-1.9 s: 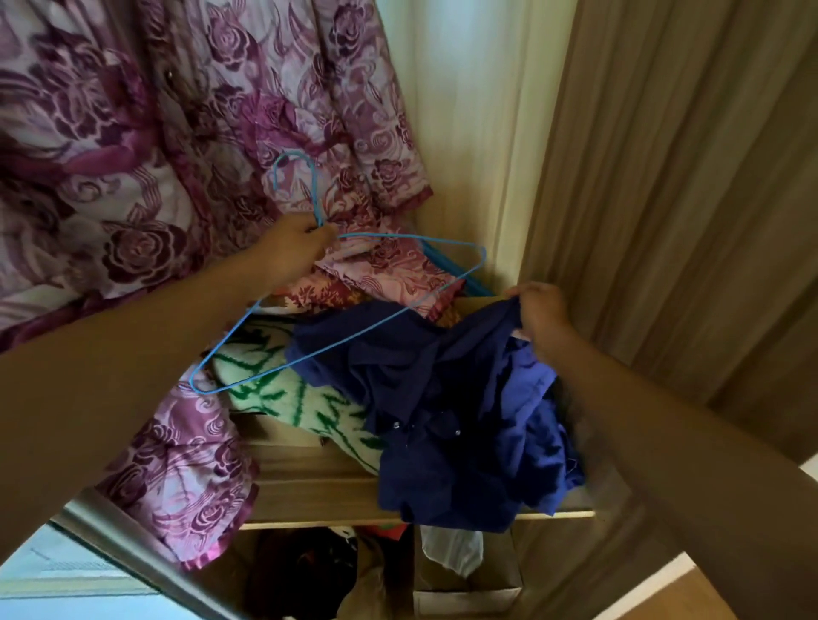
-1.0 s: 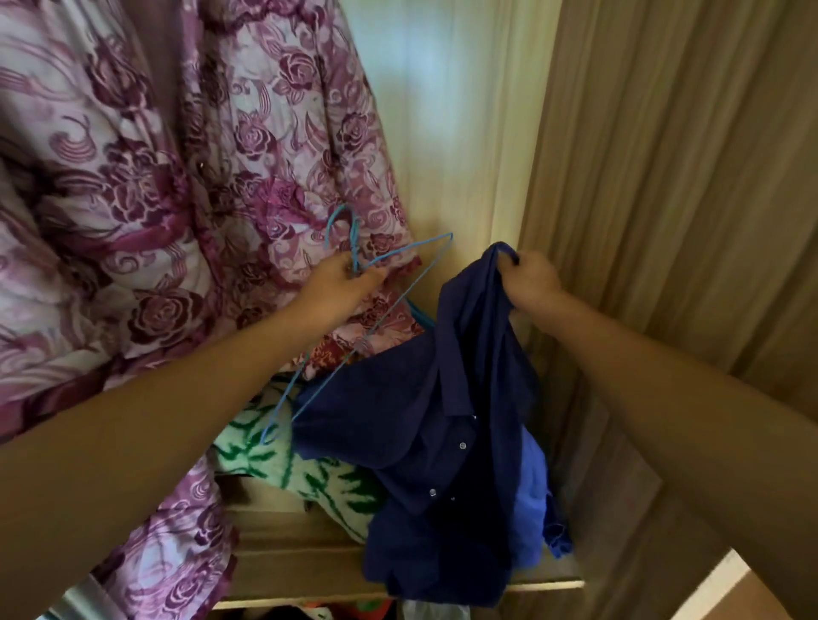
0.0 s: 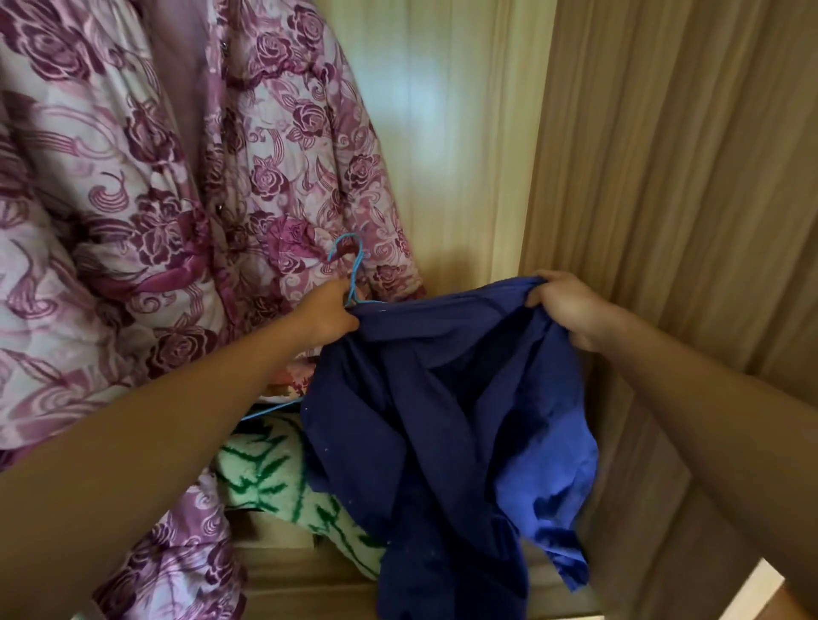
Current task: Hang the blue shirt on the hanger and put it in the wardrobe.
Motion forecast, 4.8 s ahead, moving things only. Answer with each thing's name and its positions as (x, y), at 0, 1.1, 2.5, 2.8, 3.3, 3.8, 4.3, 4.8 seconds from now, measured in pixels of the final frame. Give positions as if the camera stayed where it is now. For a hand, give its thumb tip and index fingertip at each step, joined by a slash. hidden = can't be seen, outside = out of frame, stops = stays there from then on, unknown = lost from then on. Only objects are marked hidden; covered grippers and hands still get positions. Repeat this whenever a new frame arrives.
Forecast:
dark blue button shirt: (454, 428) (484, 454) (487, 438) (478, 435) (436, 415) (407, 383) (381, 313) (380, 255)
light blue wire hanger: (358, 313) (393, 351) (448, 314) (456, 304) (436, 286) (415, 225) (430, 139) (398, 110)
left hand: (347, 325)/(357, 309) (404, 297)/(409, 317) (470, 331)/(489, 307) (446, 311)/(462, 306) (288, 288)/(291, 289) (412, 210)/(418, 211) (366, 166)/(371, 125) outside
right hand: (532, 311)/(517, 303) (488, 286)/(491, 297) (483, 247)/(498, 272) (495, 249)/(517, 271) (470, 238)/(496, 257) (438, 191)/(460, 193) (475, 83)/(481, 110) (440, 69)/(457, 88)

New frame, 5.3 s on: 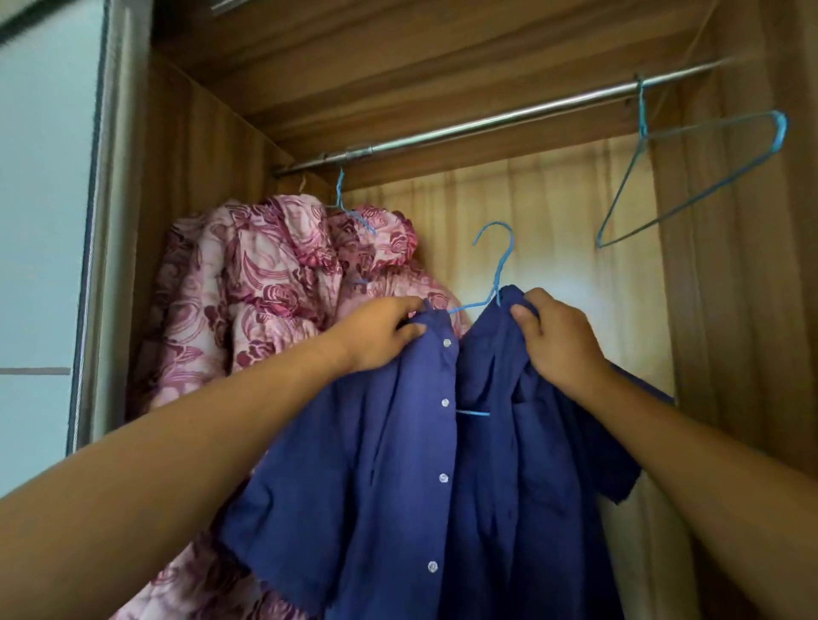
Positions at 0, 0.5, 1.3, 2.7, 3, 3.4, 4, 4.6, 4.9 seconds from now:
dark blue button shirt: (447, 486) (408, 415) (389, 325) (394, 367) (394, 392) (394, 448) stops
light blue wire hanger: (483, 335) (444, 283) (413, 204) (402, 193) (402, 193) (402, 193) hidden hidden hidden
white sliding wardrobe door: (54, 243) (54, 243) (54, 243) (54, 243) (54, 243) (54, 243) (54, 243) outside outside
left hand: (418, 325)/(415, 324) (390, 276)/(395, 268) (381, 190)/(395, 184) (326, 235)/(350, 209) (345, 272)/(353, 250) (332, 480)/(333, 471) outside outside outside
right hand: (519, 308)/(525, 315) (461, 345)/(474, 355) (430, 233)/(428, 224) (425, 264)/(441, 279) (406, 297)/(428, 318) (419, 452)/(432, 450) outside outside outside/(44, 565)

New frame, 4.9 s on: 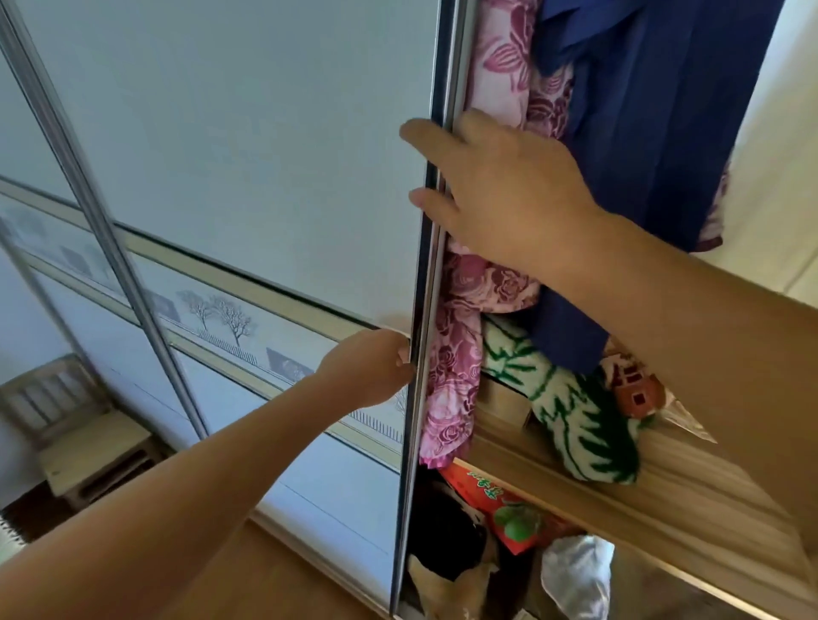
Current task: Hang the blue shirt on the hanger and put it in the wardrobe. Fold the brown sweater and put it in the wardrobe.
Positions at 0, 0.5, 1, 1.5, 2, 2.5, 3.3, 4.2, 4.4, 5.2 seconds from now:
white sliding wardrobe door: (275, 224) (324, 226) (443, 225) (584, 235) (652, 239) (642, 247) (591, 346) stops
white sliding wardrobe door: (45, 224) (45, 224) (45, 224) (45, 224) (45, 224) (45, 224) (45, 224) (45, 224) (45, 224) (58, 174)
left hand: (409, 363)/(404, 365) (467, 386)/(465, 391) (660, 421)/(670, 396) (762, 453)/outside outside outside (531, 520)/(514, 487) (266, 397)/(273, 382) (256, 383)/(265, 368) (212, 290)/(227, 254)
right hand: (418, 183)/(416, 125) (518, 222)/(518, 159) outside outside outside outside (682, 595)/(676, 541) (302, 405)/(327, 392) (287, 394)/(315, 387) (280, 357)/(314, 330)

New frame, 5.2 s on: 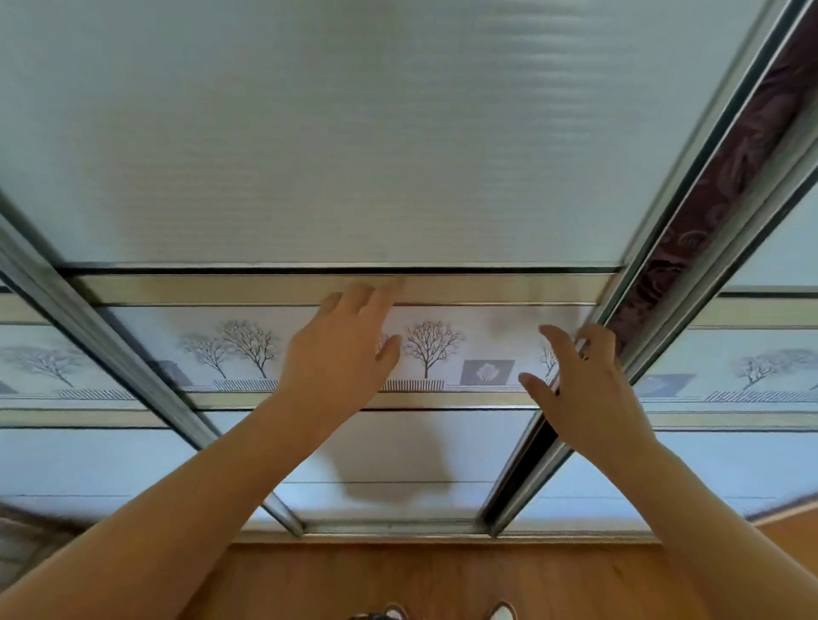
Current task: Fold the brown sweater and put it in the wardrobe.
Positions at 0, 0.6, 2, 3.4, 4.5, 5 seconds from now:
white sliding wardrobe door: (371, 217) (344, 210) (49, 82) outside (31, 207) (31, 207)
left hand: (398, 334)/(399, 272) (345, 326)/(359, 227) (284, 92)/outside outside outside outside
right hand: (526, 379)/(545, 328) (554, 335)/(617, 287) (302, 313)/(321, 298) (164, 317)/(153, 286) (232, 424)/(228, 412) outside

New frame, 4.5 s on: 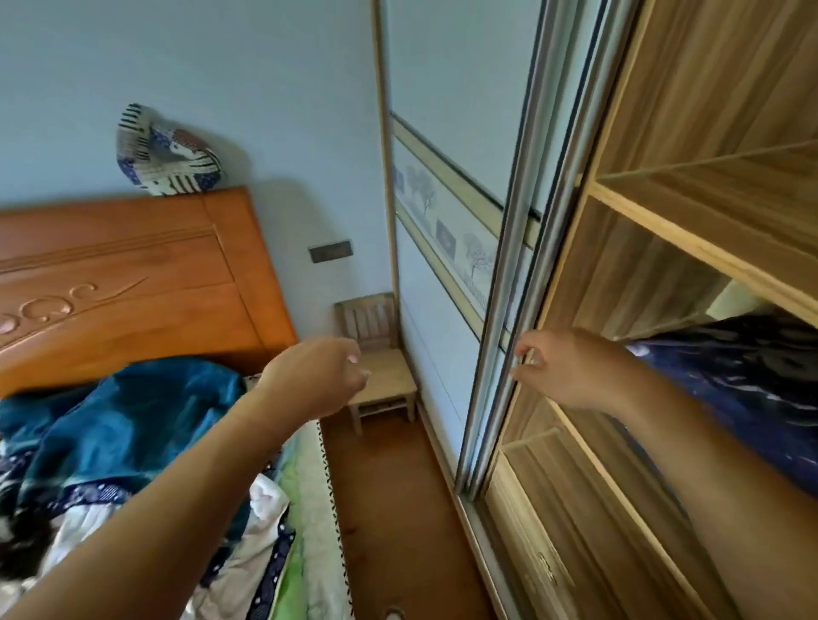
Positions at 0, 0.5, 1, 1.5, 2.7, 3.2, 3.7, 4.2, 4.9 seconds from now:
left hand: (369, 369)/(362, 360) (178, 474)/(167, 473) outside outside outside unknown
right hand: (510, 366)/(515, 359) (292, 395)/(297, 388) outside outside outside outside unknown

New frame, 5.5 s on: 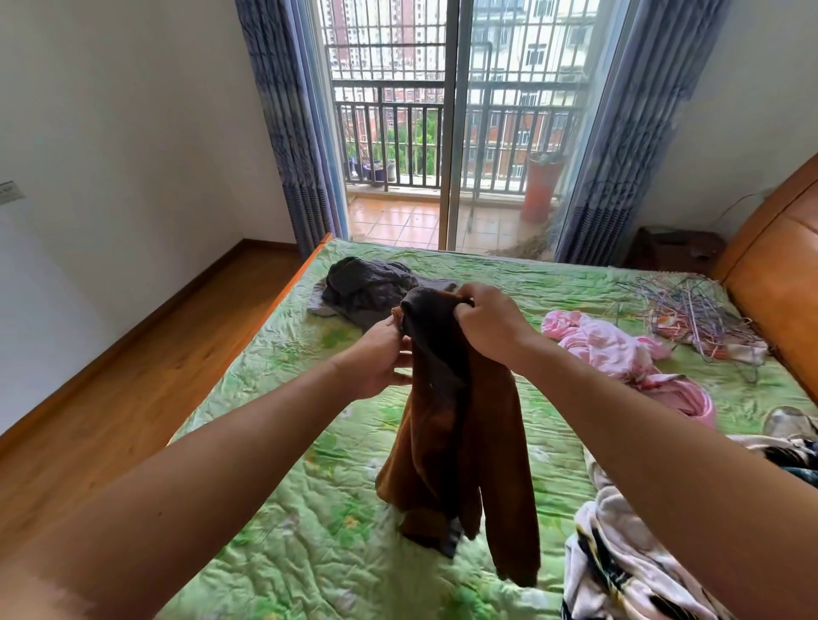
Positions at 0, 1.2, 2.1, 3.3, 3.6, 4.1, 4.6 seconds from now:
brown sweater: (458, 428) (465, 383) (424, 393) (433, 482) (430, 466) (432, 489) (432, 489)
left hand: (412, 314)/(432, 324) (384, 365)/(386, 357) (293, 288)/(293, 288) (318, 402)/(335, 397) (344, 396)/(363, 389) (407, 434)/(400, 412) (410, 455)/(405, 434)
right hand: (457, 308)/(449, 311) (504, 243)/(498, 244) (577, 278)/(580, 275) (547, 404)/(530, 407) (517, 398)/(504, 387) (456, 439)/(459, 423) (452, 460)/(459, 439)

